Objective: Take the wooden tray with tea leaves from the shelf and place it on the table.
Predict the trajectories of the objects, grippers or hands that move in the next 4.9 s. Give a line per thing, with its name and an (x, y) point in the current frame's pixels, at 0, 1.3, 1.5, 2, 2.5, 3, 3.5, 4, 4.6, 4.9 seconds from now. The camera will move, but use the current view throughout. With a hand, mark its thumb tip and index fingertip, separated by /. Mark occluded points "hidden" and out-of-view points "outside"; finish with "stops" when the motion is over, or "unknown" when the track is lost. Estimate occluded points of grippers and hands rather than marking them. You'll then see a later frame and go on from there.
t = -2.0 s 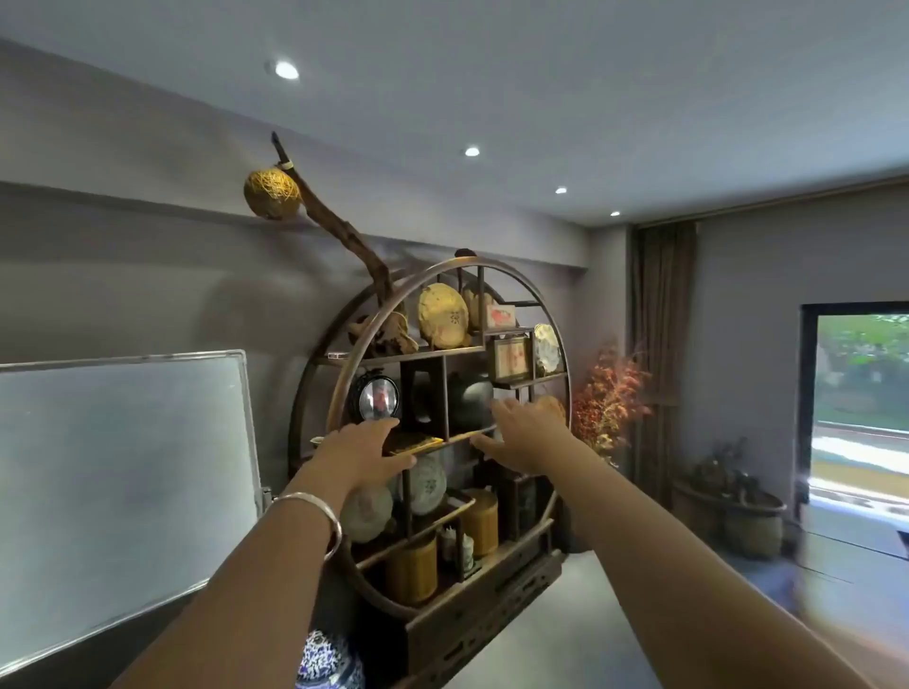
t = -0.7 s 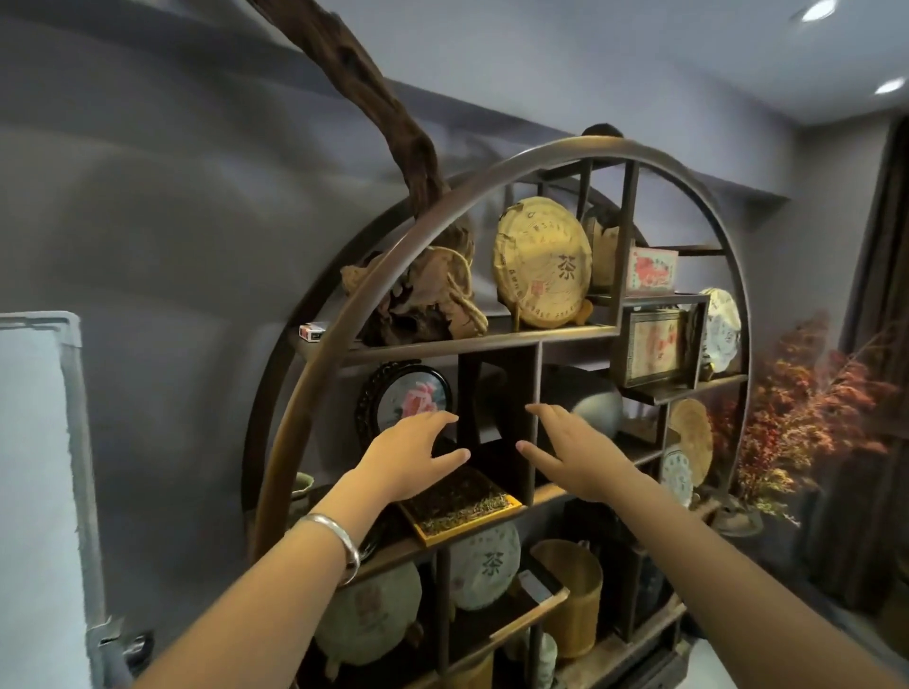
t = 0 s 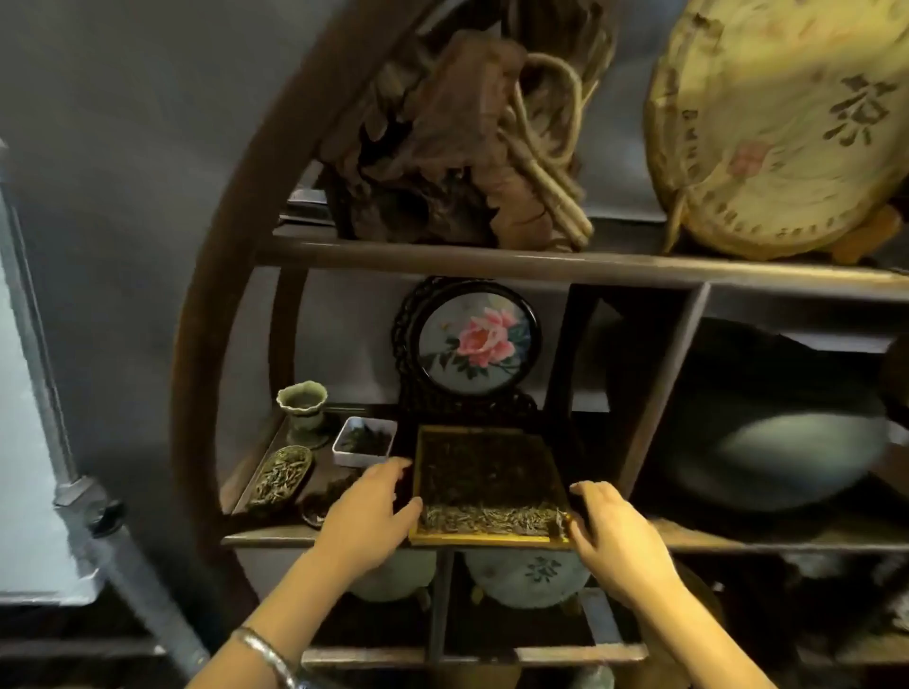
square wooden tray: (490, 486) (484, 530) (484, 532) (485, 531) (464, 525) (438, 552) outside hidden hidden hidden
loose dried tea leaves: (490, 487) (485, 528) (485, 529) (485, 529) (464, 522) (443, 554) outside hidden hidden hidden
left hand: (422, 494)/(413, 453) (405, 571)/(404, 534) (389, 554)/(388, 542) (393, 540)/(417, 553) (368, 536)/(397, 550) (337, 622)/(377, 638) outside unknown
right hand: (562, 514)/(568, 482) (576, 582)/(573, 579) (580, 560)/(565, 578) (571, 528)/(543, 547) (557, 522)/(531, 539) (539, 526)/(517, 555) outside unknown

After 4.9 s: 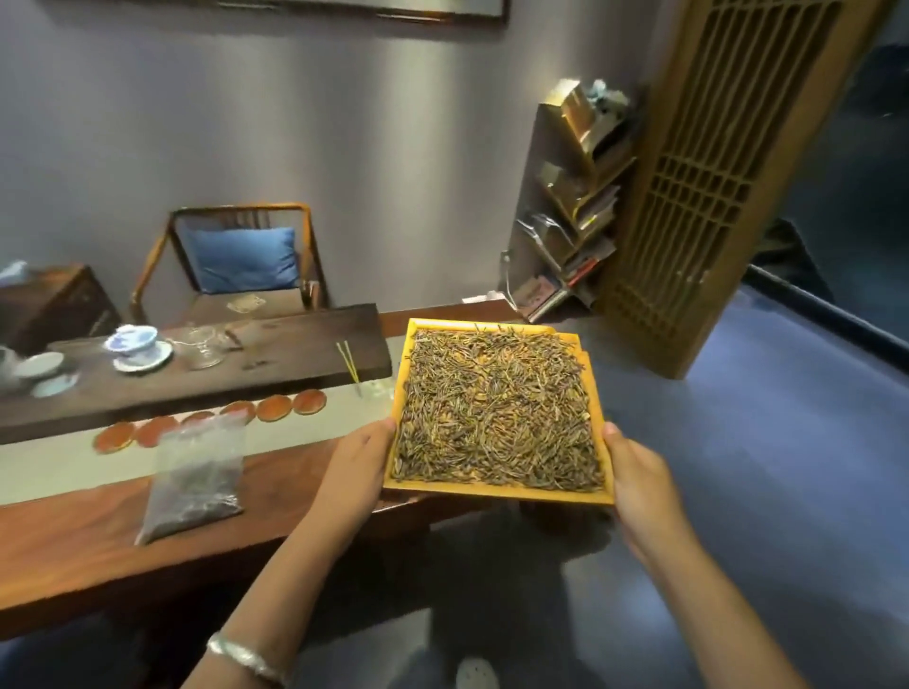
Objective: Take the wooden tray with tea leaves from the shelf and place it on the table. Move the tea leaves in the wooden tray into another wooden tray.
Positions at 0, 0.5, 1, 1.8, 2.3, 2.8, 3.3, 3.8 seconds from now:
square wooden tray: (497, 409) (434, 334) (428, 348) (425, 411) (436, 418) stops
loose dried tea leaves: (497, 409) (434, 334) (428, 348) (423, 411) (436, 423) (429, 434) (429, 416) (434, 424)
left hand: (392, 427)/(412, 438) (362, 358)/(386, 362) (363, 368)/(379, 373) (363, 417)/(378, 423) (377, 426)/(393, 428) stops
right hand: (606, 426)/(574, 436) (508, 323)/(491, 346) (493, 344)/(477, 358) (460, 390)/(452, 372) (458, 407)/(453, 397) (468, 398)/(459, 393) (424, 409)/(417, 396) (439, 420)/(429, 408)

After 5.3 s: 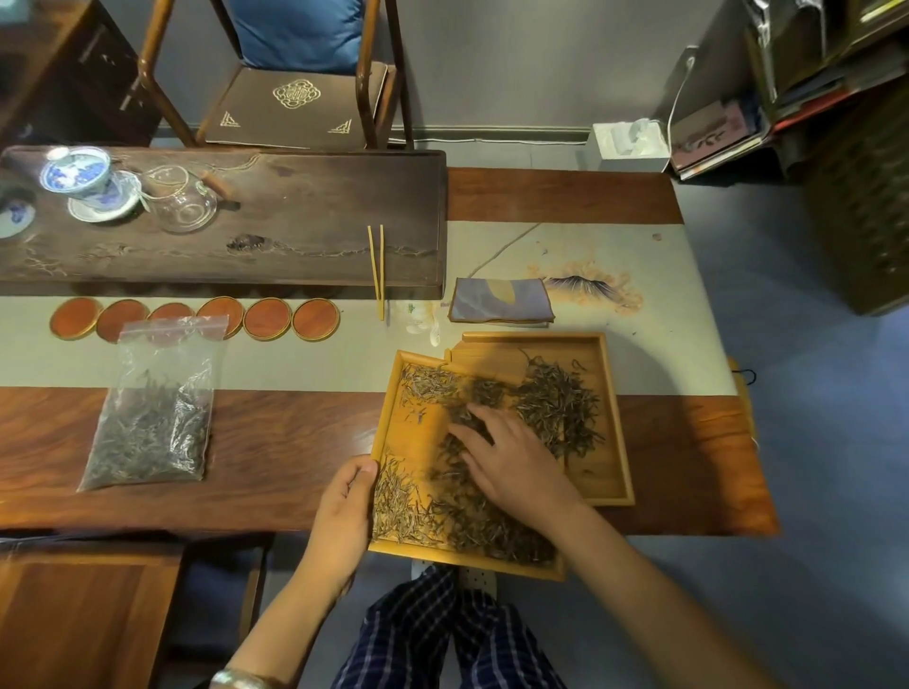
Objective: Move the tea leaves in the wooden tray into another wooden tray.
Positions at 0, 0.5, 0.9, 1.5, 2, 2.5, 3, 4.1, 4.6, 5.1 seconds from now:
square wooden tray: (472, 463) (471, 468) (472, 469) (476, 477) (475, 480) (473, 477) (475, 478) (460, 477) stops
loose dried tea leaves: (497, 452) (520, 466) (533, 439) (533, 435) (542, 406) (544, 395) (560, 402) (552, 390) (560, 408) (562, 408)
right hand: (469, 459)/(460, 428) (530, 424)/(518, 402) (514, 522)/(508, 451) (526, 472)/(526, 425) (556, 426)/(552, 395) (578, 412)/(567, 388) (465, 446)/(455, 405) (542, 433)/(538, 409) (419, 520)/(409, 494) (452, 499)/(443, 482)

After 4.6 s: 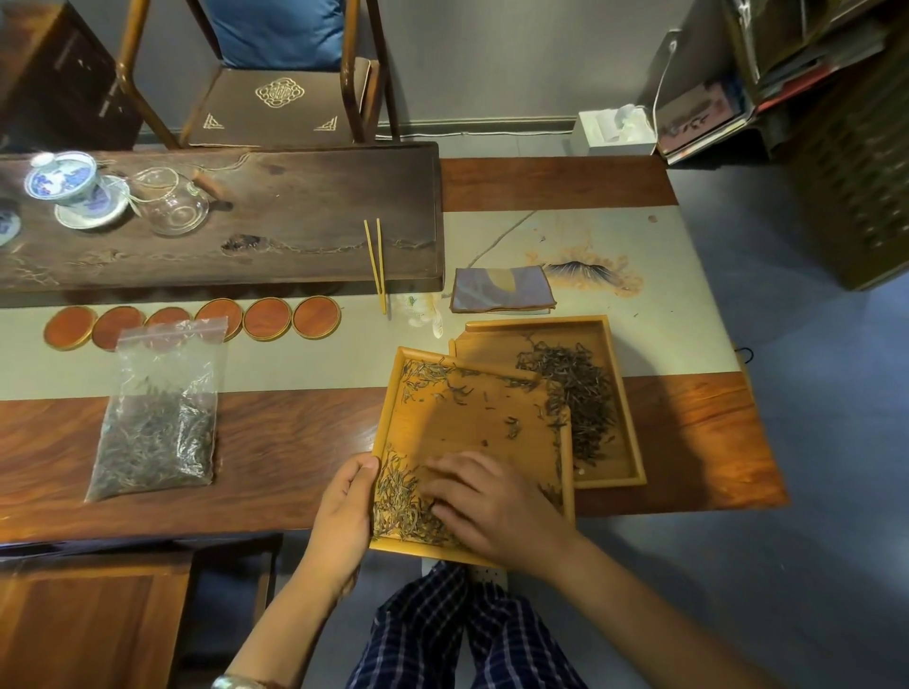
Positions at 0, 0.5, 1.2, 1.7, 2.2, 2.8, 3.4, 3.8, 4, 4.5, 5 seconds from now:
square wooden tray: (476, 459) (472, 464) (471, 472) (471, 460) (479, 471) (469, 480) (472, 476) (470, 474) (467, 472) (475, 476) (458, 457)
loose dried tea leaves: (572, 389) (571, 392) (558, 374) (571, 388) (576, 385) (566, 376) (571, 375) stops
left hand: (372, 461)/(399, 466) (371, 464)/(400, 471) (370, 470)/(397, 474) (371, 463)/(398, 468) (379, 467)/(405, 473) (366, 480)/(391, 481) (370, 473)/(397, 473) (365, 474)/(389, 473) (363, 473)/(389, 473) (369, 478)/(396, 478) (348, 466)/(376, 465)
right hand: (436, 509)/(424, 485) (468, 488)/(457, 471) (542, 405)/(538, 391) (527, 533)/(523, 531) (542, 461)/(525, 436) (561, 423)/(554, 398) (548, 422)/(543, 393) (569, 426)/(559, 399) (563, 443)/(554, 419) (567, 423)/(566, 406) (556, 333)/(566, 343)

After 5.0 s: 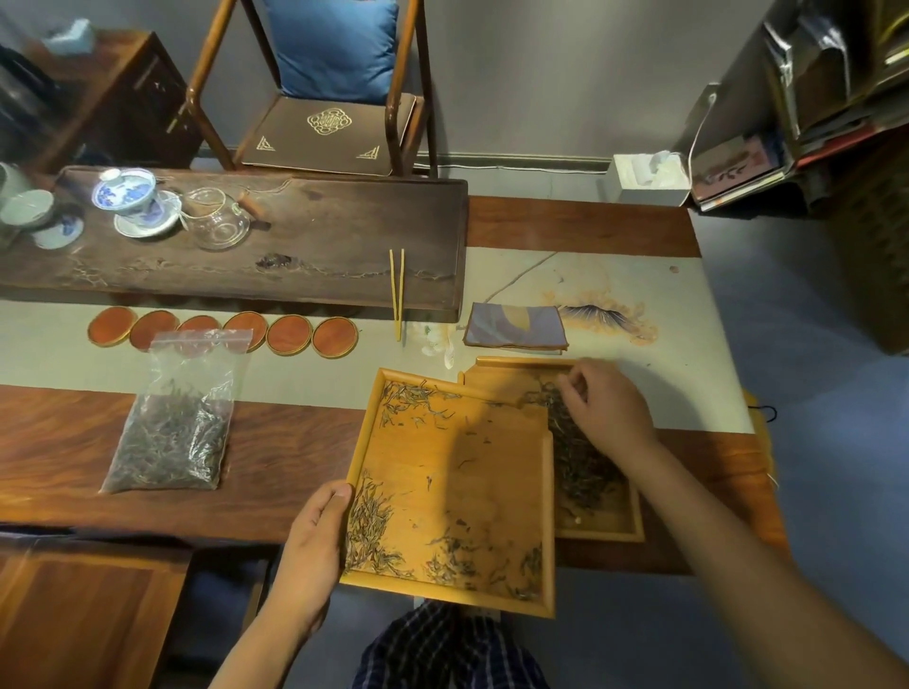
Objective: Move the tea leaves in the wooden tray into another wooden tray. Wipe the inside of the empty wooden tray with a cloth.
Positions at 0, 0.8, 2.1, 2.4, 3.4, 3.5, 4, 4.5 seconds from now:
square wooden tray: (453, 490) (427, 461) (507, 459) (498, 460) (493, 470) (495, 471) (483, 473) (494, 461)
folded grey-blue cloth: (516, 327) (498, 319) (462, 364) (476, 366) (444, 369) (449, 370) (507, 387) (472, 372)
left hand: (345, 488)/(372, 489) (327, 469)/(353, 466) (405, 440)/(429, 450) (395, 441)/(420, 451) (390, 452)/(416, 467) (389, 454)/(416, 467) (378, 459)/(405, 469) (389, 450)/(414, 463)
right hand: (562, 377)/(572, 387) (499, 329)/(500, 318) (459, 376)/(460, 352) (470, 378)/(475, 368) (445, 391)/(447, 372) (453, 386)/(452, 368) (506, 400)/(506, 383) (470, 391)/(469, 364)

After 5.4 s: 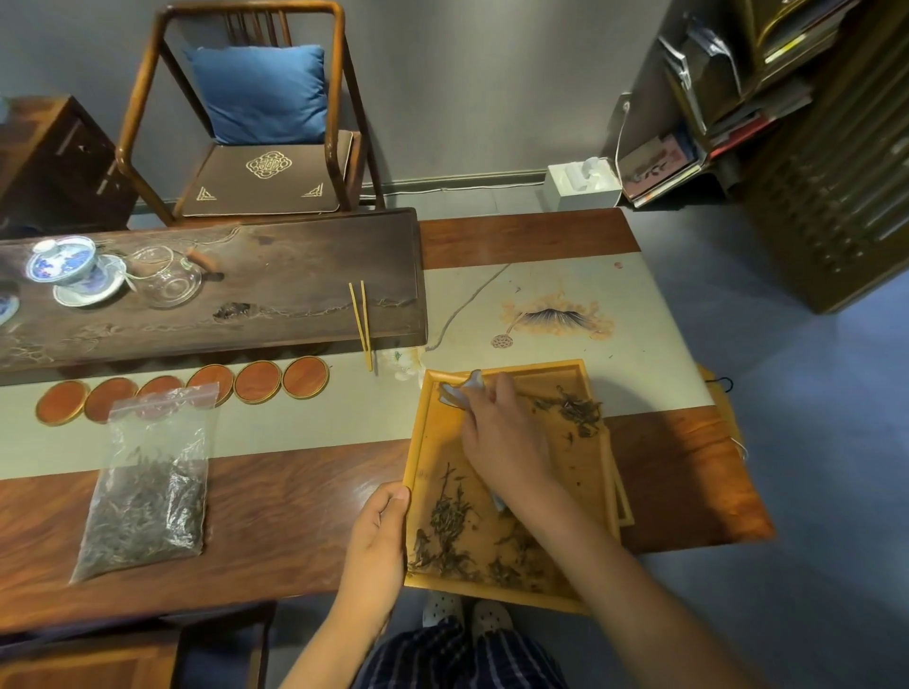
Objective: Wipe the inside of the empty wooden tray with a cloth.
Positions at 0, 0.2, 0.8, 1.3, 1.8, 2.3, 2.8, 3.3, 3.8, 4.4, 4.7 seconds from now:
square wooden tray: (507, 487) (502, 487) (501, 477) (504, 474) (493, 491) (490, 481) (492, 490) (496, 477) (496, 476) (488, 484) (498, 488)
folded grey-blue cloth: (463, 395) (493, 400) (503, 413) (431, 464) (483, 434) (412, 491) (461, 427) (435, 449) (428, 466) (464, 415) (416, 412)
left hand: (403, 486)/(432, 497) (399, 486)/(427, 498) (400, 486)/(426, 494) (397, 484)/(426, 484) (387, 498)/(418, 505) (386, 491)/(414, 489) (391, 489)/(421, 499) (390, 484)/(419, 492) (390, 483)/(418, 489) (384, 492)/(412, 505) (390, 494)/(418, 506)
right hand: (469, 404)/(465, 384) (496, 412)/(492, 390) (504, 433)/(497, 408) (439, 490)/(431, 466) (492, 451)/(482, 427) (433, 512)/(431, 501) (473, 446)/(461, 420) (451, 472)/(442, 449) (447, 493)/(436, 465) (475, 434)/(469, 410) (436, 433)/(428, 420)

